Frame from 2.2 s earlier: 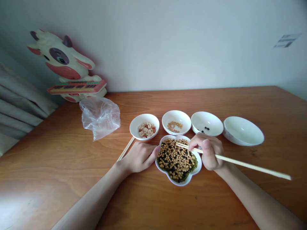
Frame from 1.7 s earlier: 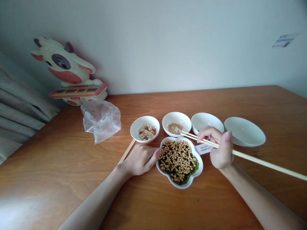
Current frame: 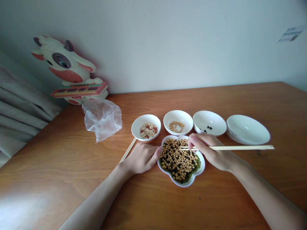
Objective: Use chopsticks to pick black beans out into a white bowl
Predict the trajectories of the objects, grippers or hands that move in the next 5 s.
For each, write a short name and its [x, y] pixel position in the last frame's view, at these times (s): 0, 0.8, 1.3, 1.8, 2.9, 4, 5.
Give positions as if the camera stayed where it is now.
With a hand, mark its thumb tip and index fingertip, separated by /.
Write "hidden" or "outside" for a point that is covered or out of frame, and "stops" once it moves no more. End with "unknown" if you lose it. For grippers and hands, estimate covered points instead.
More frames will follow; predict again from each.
pair of wooden chopsticks: [226, 148] [227, 148] [225, 150] [225, 149] [231, 151] [211, 157] [211, 156]
right hand: [191, 138]/[193, 151] [196, 134]/[194, 151] [194, 137]/[192, 150] [195, 137]/[193, 151] [198, 134]/[193, 146] [180, 142]/[178, 157] [184, 140]/[180, 158]

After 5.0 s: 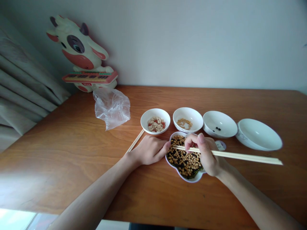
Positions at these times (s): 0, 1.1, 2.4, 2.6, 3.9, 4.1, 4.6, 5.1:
pair of wooden chopsticks: [225, 155] [232, 157] [229, 164] [227, 164] [249, 152] [234, 158] [230, 157] [223, 155]
right hand: [199, 136]/[189, 154] [205, 138]/[191, 154] [194, 142]/[190, 153] [190, 141]/[190, 152] [223, 129]/[204, 143] [204, 140]/[194, 155] [198, 137]/[191, 150] [191, 138]/[191, 150]

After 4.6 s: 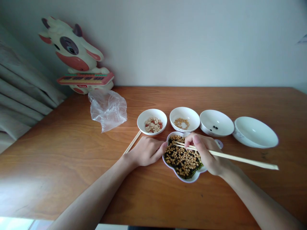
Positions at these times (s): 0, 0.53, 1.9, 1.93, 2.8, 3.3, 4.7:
pair of wooden chopsticks: [225, 156] [219, 155] [231, 156] [231, 156] [226, 157] [223, 155] [223, 159]
right hand: [194, 137]/[188, 150] [187, 138]/[187, 150] [199, 139]/[193, 152] [200, 138]/[193, 152] [197, 139]/[190, 152] [193, 138]/[189, 149] [193, 139]/[189, 151]

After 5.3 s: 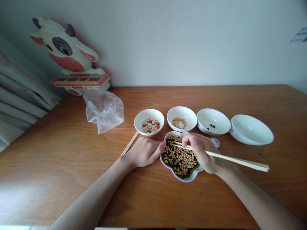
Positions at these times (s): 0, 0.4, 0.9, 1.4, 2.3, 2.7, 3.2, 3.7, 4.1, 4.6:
pair of wooden chopsticks: [220, 156] [220, 155] [251, 151] [238, 155] [225, 151] [226, 151] [232, 147] [233, 147] [232, 153] [235, 156]
right hand: [191, 138]/[187, 150] [192, 136]/[186, 149] [254, 130]/[212, 136] [213, 133]/[196, 148] [201, 132]/[191, 147] [202, 132]/[194, 147] [207, 129]/[196, 146] [207, 132]/[199, 146] [201, 136]/[197, 148] [206, 139]/[197, 150]

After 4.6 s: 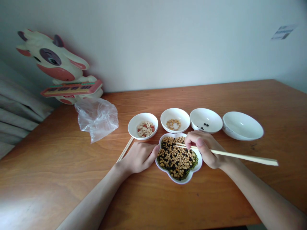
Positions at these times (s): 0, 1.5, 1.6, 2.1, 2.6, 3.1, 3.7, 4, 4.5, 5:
pair of wooden chopsticks: [226, 154] [226, 144] [225, 144] [227, 144] [225, 147] [225, 147] [244, 143] [243, 143] [236, 130] [235, 143]
right hand: [197, 140]/[191, 151] [199, 132]/[193, 148] [198, 132]/[193, 148] [202, 131]/[194, 147] [198, 133]/[192, 148] [197, 134]/[192, 148] [231, 125]/[202, 140] [231, 121]/[202, 132] [205, 119]/[199, 136] [213, 134]/[204, 158]

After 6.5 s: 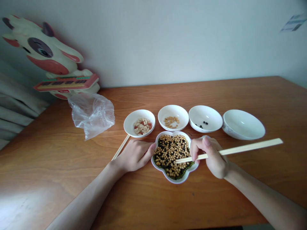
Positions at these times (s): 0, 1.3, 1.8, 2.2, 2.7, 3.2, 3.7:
pair of wooden chopsticks: [228, 151] [229, 157] [231, 163] [230, 164] [238, 170] [238, 165] [234, 168]
right hand: [205, 140]/[196, 163] [205, 149]/[195, 165] [204, 156]/[193, 166] [197, 154]/[193, 166] [206, 160]/[196, 169] [212, 159]/[197, 165] [202, 159]/[194, 167]

